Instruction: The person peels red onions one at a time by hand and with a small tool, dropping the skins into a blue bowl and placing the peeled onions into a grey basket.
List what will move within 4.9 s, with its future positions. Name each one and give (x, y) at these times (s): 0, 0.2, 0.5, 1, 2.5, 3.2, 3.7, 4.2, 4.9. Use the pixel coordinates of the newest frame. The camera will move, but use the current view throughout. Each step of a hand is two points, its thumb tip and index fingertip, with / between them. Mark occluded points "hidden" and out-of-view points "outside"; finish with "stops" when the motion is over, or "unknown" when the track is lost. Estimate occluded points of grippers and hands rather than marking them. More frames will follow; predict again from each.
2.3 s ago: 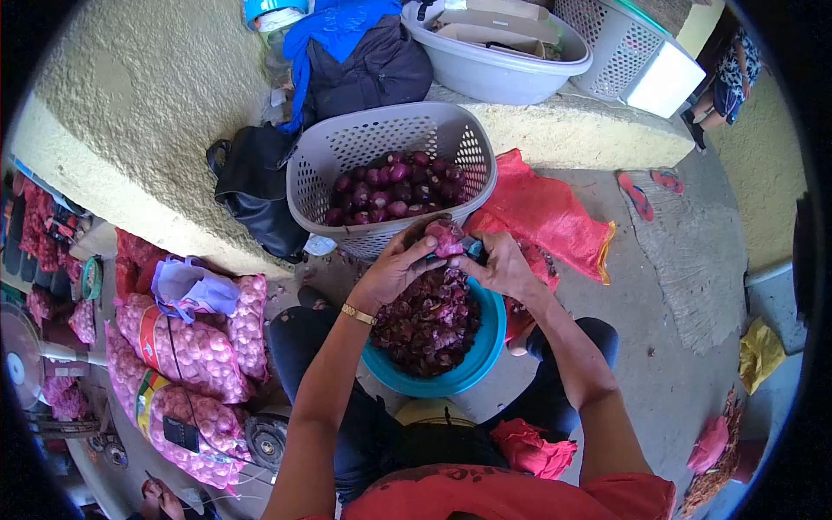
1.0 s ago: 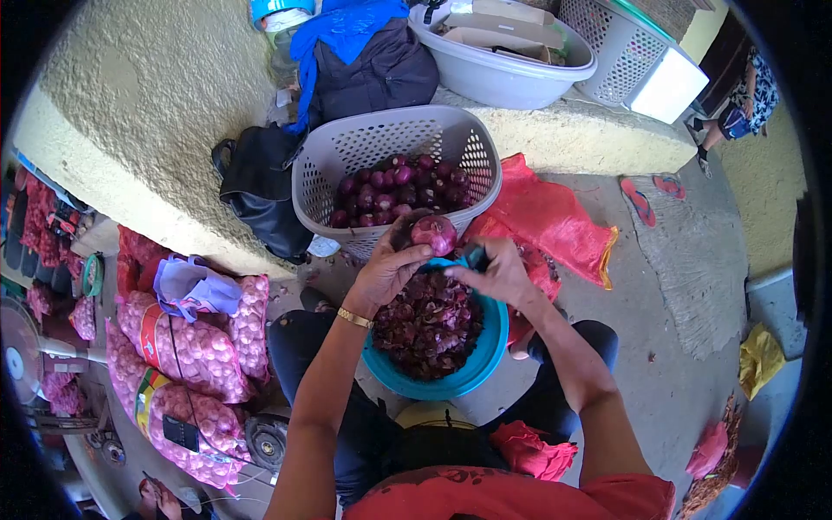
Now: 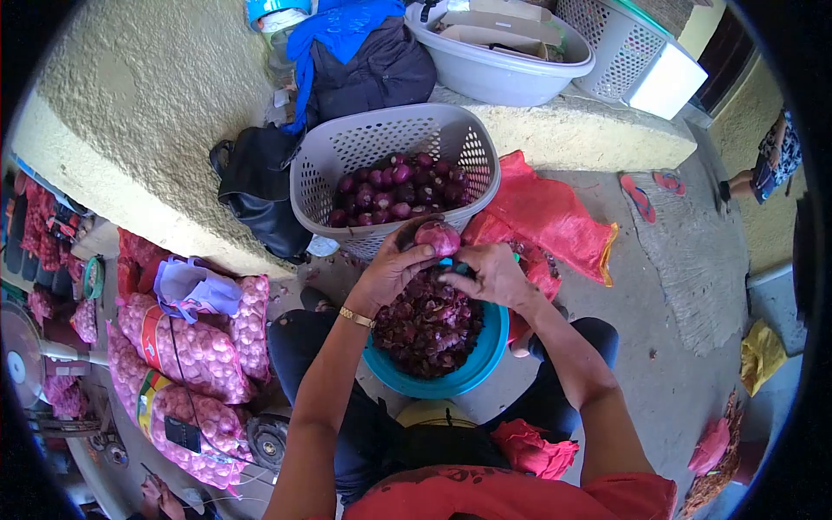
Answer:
small knife with green handle: (473, 270) (475, 281) (473, 275) (477, 251) stops
left hand: (432, 249)/(433, 216) (429, 247)/(431, 213) (425, 239)/(428, 211) (434, 249)/(436, 218) (443, 258)/(439, 216) (444, 261)/(442, 219) (447, 265)/(441, 221) stops
right hand: (445, 280)/(462, 267) (443, 304)/(456, 287) (446, 298)/(464, 276) (450, 267)/(464, 250) (455, 262)/(464, 242) (455, 258)/(462, 253) (457, 256)/(471, 265) (460, 258)/(469, 247) (458, 258)/(463, 257)

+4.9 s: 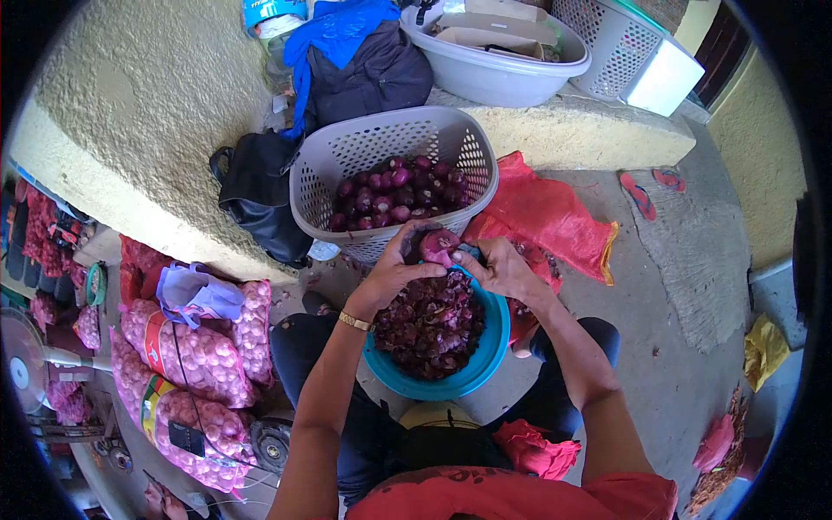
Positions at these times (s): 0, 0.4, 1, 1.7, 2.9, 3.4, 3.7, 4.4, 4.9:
small knife with green handle: (473, 253) (477, 264) (486, 281) (480, 253) (475, 262) (479, 281) (480, 253) (474, 285) (473, 254)
left hand: (444, 272)/(437, 226) (442, 274)/(441, 225) (436, 266)/(432, 221) (430, 238)/(444, 223) (439, 251)/(445, 228) (421, 234)/(435, 218) (425, 236)/(441, 220) (411, 226)/(435, 222) (439, 257)/(438, 225)
right hand: (456, 260)/(461, 259) (457, 273)/(473, 263) (465, 301)/(473, 286) (454, 268)/(464, 246) (453, 270)/(461, 263) (447, 301)/(469, 285) (454, 272)/(476, 249) (440, 306)/(458, 291) (448, 273)/(469, 254)

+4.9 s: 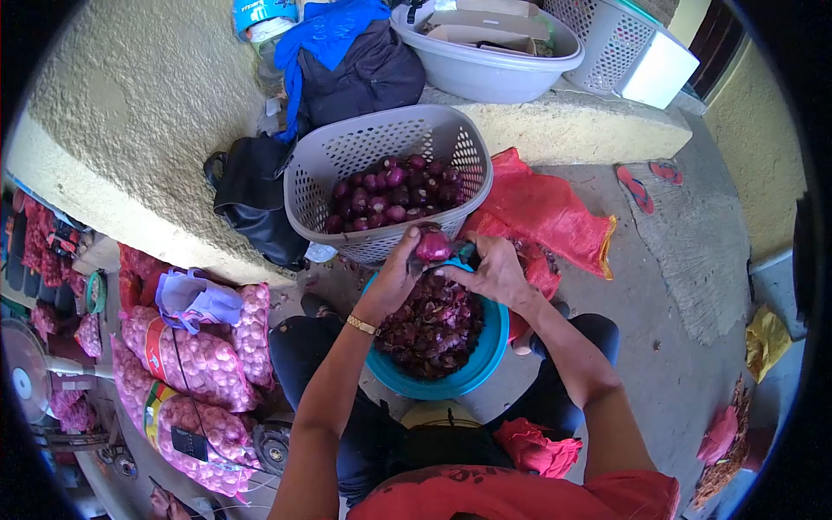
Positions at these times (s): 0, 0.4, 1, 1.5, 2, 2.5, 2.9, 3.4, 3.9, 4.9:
red onion: (432, 247) (434, 247) (434, 242) (423, 234) (432, 240) (432, 240) (428, 241) (422, 236) (431, 240) (425, 232)
small knife with green handle: (468, 252) (468, 257) (473, 263) (471, 278) (471, 249) (466, 255) (470, 260) (464, 287) (466, 250) (468, 270)
left hand: (434, 257)/(432, 224) (417, 233)/(442, 231) (414, 232)/(429, 225) (429, 248)/(415, 208) (410, 227)/(430, 216) (411, 233)/(429, 227) (414, 236)/(425, 230) (395, 218)/(419, 216) (410, 226)/(428, 219) (407, 226)/(421, 215)
right hand: (442, 273)/(464, 253) (443, 271)/(465, 256) (444, 279)/(461, 266) (446, 310)/(457, 286) (449, 265)/(457, 243) (445, 267)/(454, 245) (441, 266)/(458, 253) (439, 307)/(448, 292) (442, 263)/(458, 244) (445, 290)/(453, 275)

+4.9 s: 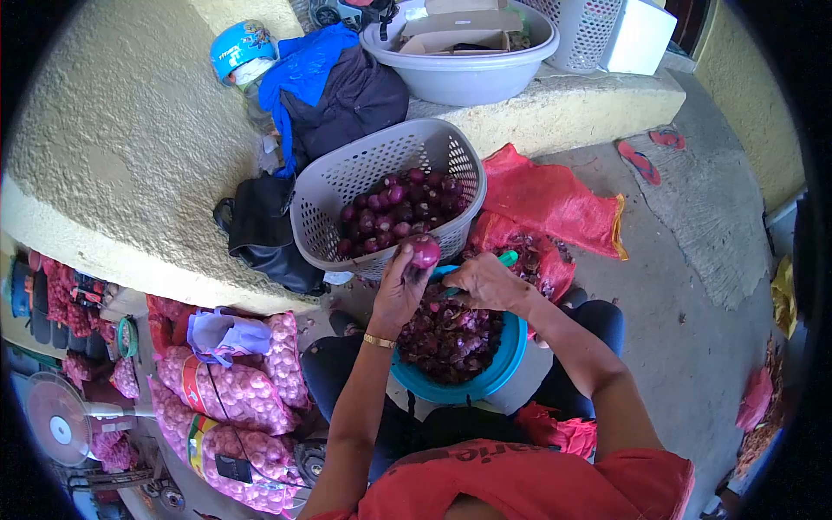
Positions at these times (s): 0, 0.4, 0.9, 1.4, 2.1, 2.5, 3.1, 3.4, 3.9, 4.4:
small knife with green handle: (469, 279) (464, 261) (469, 269) (462, 258) (467, 289) (461, 266) (456, 264) (458, 265) (465, 287) (486, 295)
left hand: (404, 249)/(416, 235) (404, 245)/(430, 241) (405, 245)/(426, 236) (407, 248)/(425, 239) (401, 244)/(416, 233) (405, 250)/(416, 237) (411, 253)/(425, 245) (412, 250)/(424, 243) (409, 253)/(418, 240) (432, 264)/(421, 231)
right hand: (450, 301)/(456, 286) (444, 275)/(456, 255) (442, 285)/(458, 266) (442, 272)/(458, 254) (449, 312)/(456, 297) (439, 285)/(450, 262) (437, 279)/(447, 261) (441, 274)/(454, 261) (437, 306)/(456, 292) (473, 319)/(466, 301)

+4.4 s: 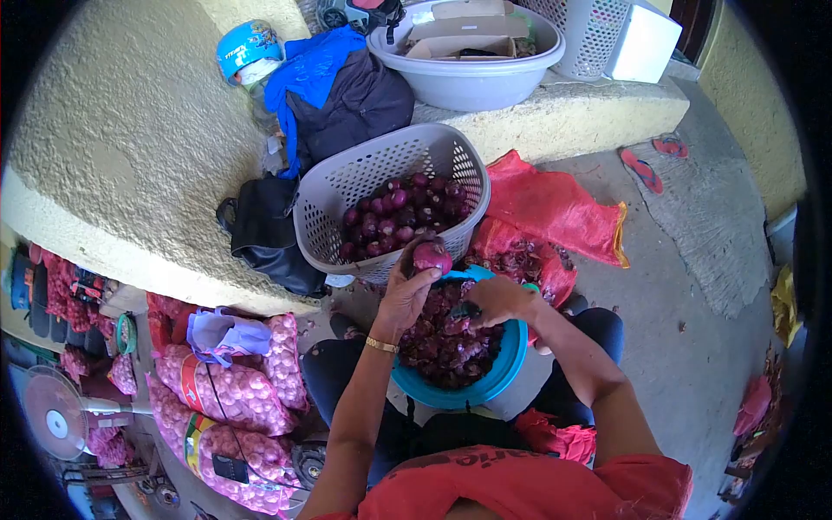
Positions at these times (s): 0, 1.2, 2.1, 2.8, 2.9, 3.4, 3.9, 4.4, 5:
red onion: (432, 260) (434, 258) (426, 262) (432, 268) (435, 268) (412, 258) (430, 264) (405, 259) (417, 264)
small knife with green handle: (487, 302) (467, 262) (472, 293) (465, 252) (466, 257) (460, 300) (456, 276) (459, 300) (465, 247)
left hand: (435, 270)/(425, 236) (425, 257)/(428, 237) (404, 244)/(428, 245) (415, 251)/(440, 250) (415, 251)/(436, 249) (388, 243)/(417, 240) (412, 250)/(439, 253) (378, 240)/(406, 240) (394, 244)/(416, 240)
right hand: (474, 324)/(468, 307) (448, 282)/(452, 255) (460, 320)/(463, 302) (443, 266)/(453, 243) (445, 264)/(452, 245) (448, 320)/(439, 298) (444, 286)/(443, 267) (448, 319)/(446, 303) (459, 258)/(458, 249)

